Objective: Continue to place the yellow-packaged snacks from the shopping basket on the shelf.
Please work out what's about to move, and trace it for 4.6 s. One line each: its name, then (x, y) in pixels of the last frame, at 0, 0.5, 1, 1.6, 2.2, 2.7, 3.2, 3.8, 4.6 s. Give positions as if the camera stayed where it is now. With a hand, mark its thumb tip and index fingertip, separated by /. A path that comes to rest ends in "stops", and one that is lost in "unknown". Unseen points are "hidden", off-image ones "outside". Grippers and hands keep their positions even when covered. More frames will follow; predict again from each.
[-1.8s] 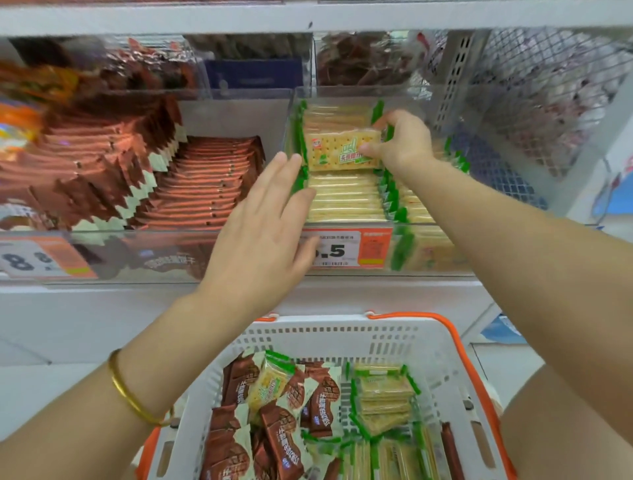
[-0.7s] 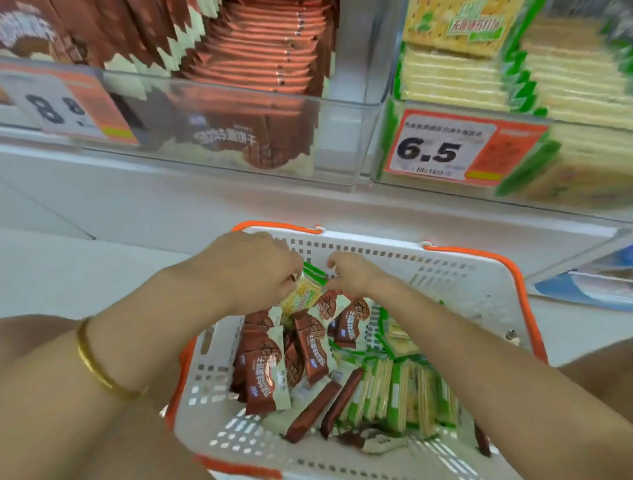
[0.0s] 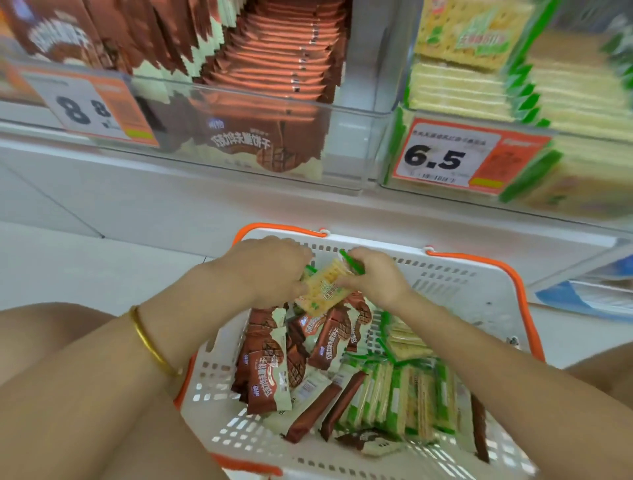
yellow cracker packet with green ends: (325, 286) (515, 160) (489, 26) (477, 39) (477, 39) (477, 39) hidden hidden hidden
yellow cracker packet with green ends: hidden (335, 293) (335, 293) (335, 293) (305, 285) (331, 288) outside (479, 38) (488, 37)
yellow cracker packet with green ends: hidden hidden hidden hidden hidden hidden (351, 295) (351, 295) (318, 285)
left hand: (313, 281)/(308, 259) (454, 174)/(455, 96) (428, 148)/(436, 56) (380, 188)/(392, 145) (288, 239)/(293, 219) (311, 263)/(314, 240) (489, 83)/(465, 4) (430, 128)/(425, 71) (294, 280)/(298, 265)
right hand: (334, 280)/(351, 276) (546, 159)/(553, 123) (500, 23)/(556, 8) (525, 59)/(584, 39) (312, 289)/(315, 275) (349, 280)/(355, 266) (632, 22)/outside (505, 50)/outside (338, 291)/(341, 277)

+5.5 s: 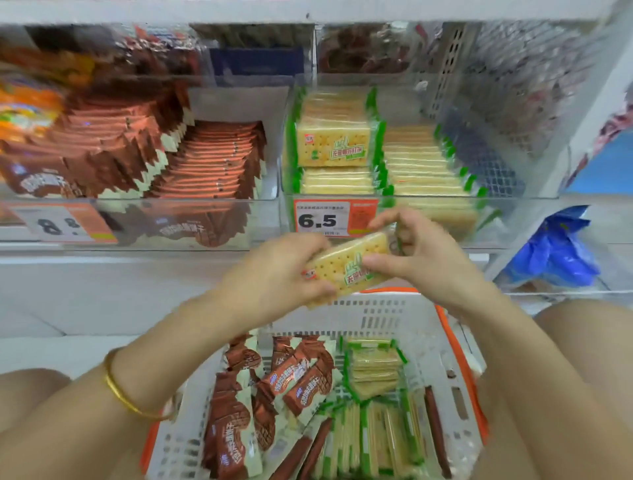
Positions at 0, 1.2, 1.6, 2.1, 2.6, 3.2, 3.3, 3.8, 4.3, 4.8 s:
yellow cracker packet with green ends: (348, 265) (333, 154) (333, 154) (333, 154) (333, 154) (333, 154) hidden hidden hidden hidden
yellow cracker packet with green ends: hidden hidden hidden (364, 356) (337, 341) (329, 236) (355, 165) (338, 160) stops
left hand: (336, 289)/(330, 263) (326, 218)/(328, 198) (307, 374)/(316, 354) (303, 367)/(311, 349) (345, 373)/(329, 319) (294, 234)/(298, 212) (280, 194)/(272, 166) (295, 225)/(294, 183) (305, 246)/(313, 224) (308, 357)/(317, 334)
right hand: (354, 266)/(364, 237) (370, 167)/(404, 142) (385, 352)/(380, 345) (393, 358)/(380, 348) (334, 336)/(337, 336) (349, 250)/(351, 235) (364, 183)/(377, 171) (341, 157)/(372, 125) (345, 223)/(363, 217) (378, 374)/(368, 355)

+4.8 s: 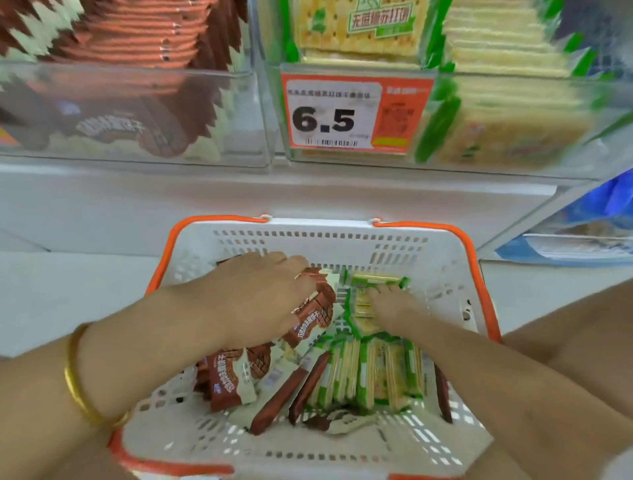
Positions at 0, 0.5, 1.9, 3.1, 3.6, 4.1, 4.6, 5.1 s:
yellow cracker packet with green ends: (364, 296) (361, 293) outside (356, 27) stops
yellow cracker packet with green ends: hidden hidden (373, 314) (373, 314) (373, 314) (373, 314) (369, 306) (346, 295)
left hand: (302, 310)/(316, 280) (299, 306)/(310, 276) (282, 102)/(275, 27) (281, 137)/(285, 63) (275, 146)/(303, 94) (314, 286)/(337, 254) (309, 284)/(332, 251) (340, 313)/(335, 253)
right hand: (383, 314)/(373, 293) (386, 302)/(379, 300) outside (390, 4)/outside (393, 58)/outside (387, 322)/(378, 299) (390, 324)/(379, 302) (344, 274)/(333, 265)

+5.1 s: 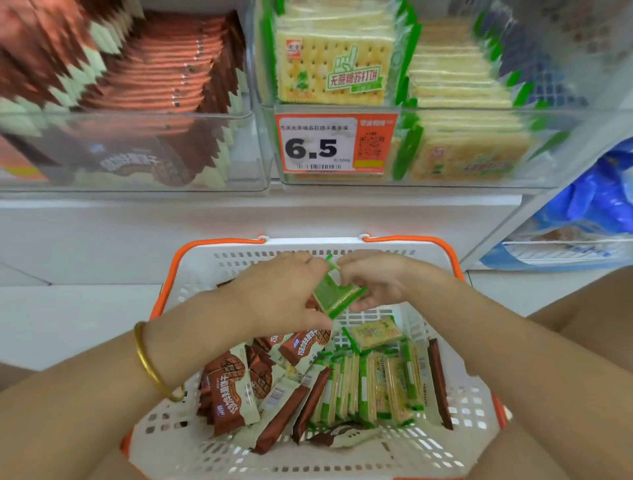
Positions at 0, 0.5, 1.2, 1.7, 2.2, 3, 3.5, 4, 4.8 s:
yellow cracker packet with green ends: (337, 290) (300, 216) (333, 70) (339, 74) (339, 74) (339, 74) (339, 74) hidden hidden
yellow cracker packet with green ends: (367, 293) (367, 293) (367, 293) (367, 293) (363, 290) (326, 296) (299, 231) (356, 33) (339, 78)
left hand: (336, 318)/(329, 264) (294, 199)/(300, 179) (272, 144)/(277, 84) (296, 223)/(313, 204) (306, 307)/(316, 282) (330, 329)/(324, 264) (289, 225)/(287, 209) (260, 119)/(237, 79) (275, 182)/(288, 131)
right hand: (339, 284)/(328, 277) (346, 209)/(340, 212) (357, 64)/(402, 16) (362, 160)/(387, 156) (388, 311)/(367, 302) (336, 283)/(330, 288) (335, 222)/(326, 221) (400, 64)/(422, 1) (367, 74)/(416, 8)

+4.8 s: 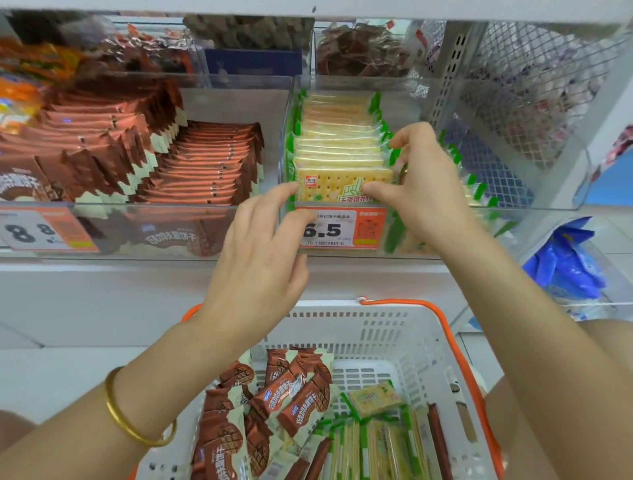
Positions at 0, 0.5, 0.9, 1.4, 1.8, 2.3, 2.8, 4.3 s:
yellow cracker packet with green ends: (373, 399) (373, 399) (373, 399) (365, 398) (341, 344) (325, 305) (354, 178) (347, 193)
left hand: (292, 258)/(304, 221) (318, 325)/(334, 311) (333, 396)/(345, 378) (328, 386)/(340, 366) (340, 389)/(337, 333) (303, 296)/(315, 284) (290, 231)/(301, 191) (288, 367)/(295, 349)
right hand: (362, 182)/(395, 142) (373, 262)/(383, 248) (396, 426)/(364, 411) (372, 418)/(370, 419) (352, 323)/(358, 315) (357, 301)/(357, 284) (377, 171)/(394, 149) (341, 368)/(335, 366)

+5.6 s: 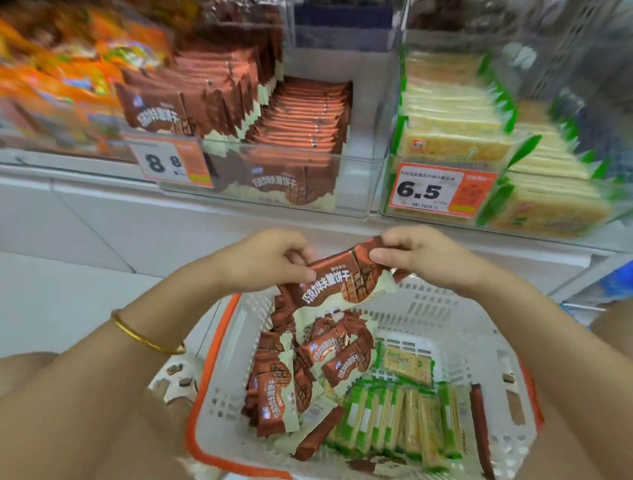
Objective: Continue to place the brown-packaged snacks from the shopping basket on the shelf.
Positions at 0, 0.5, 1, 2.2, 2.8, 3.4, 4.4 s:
brown chocolate wafer packet: (338, 281) (285, 48) (305, 48) (303, 43) hidden hidden (289, 25)
brown chocolate wafer packet: (349, 364) (349, 364) (349, 364) (349, 364) (349, 364) (340, 378) (315, 84)
left hand: (315, 277)/(314, 269) (229, 93)/(226, 56) (283, 153)/(284, 159) (275, 153)/(284, 142) (281, 302)/(288, 290) (294, 303)/(299, 288) (225, 86)/(207, 41)
right hand: (367, 253)/(364, 264) (325, 40)/(337, 29) (325, 48)/(336, 39) (322, 57)/(340, 35) (344, 343)/(329, 329) (348, 358)/(329, 343) (317, 71)/(332, 43)

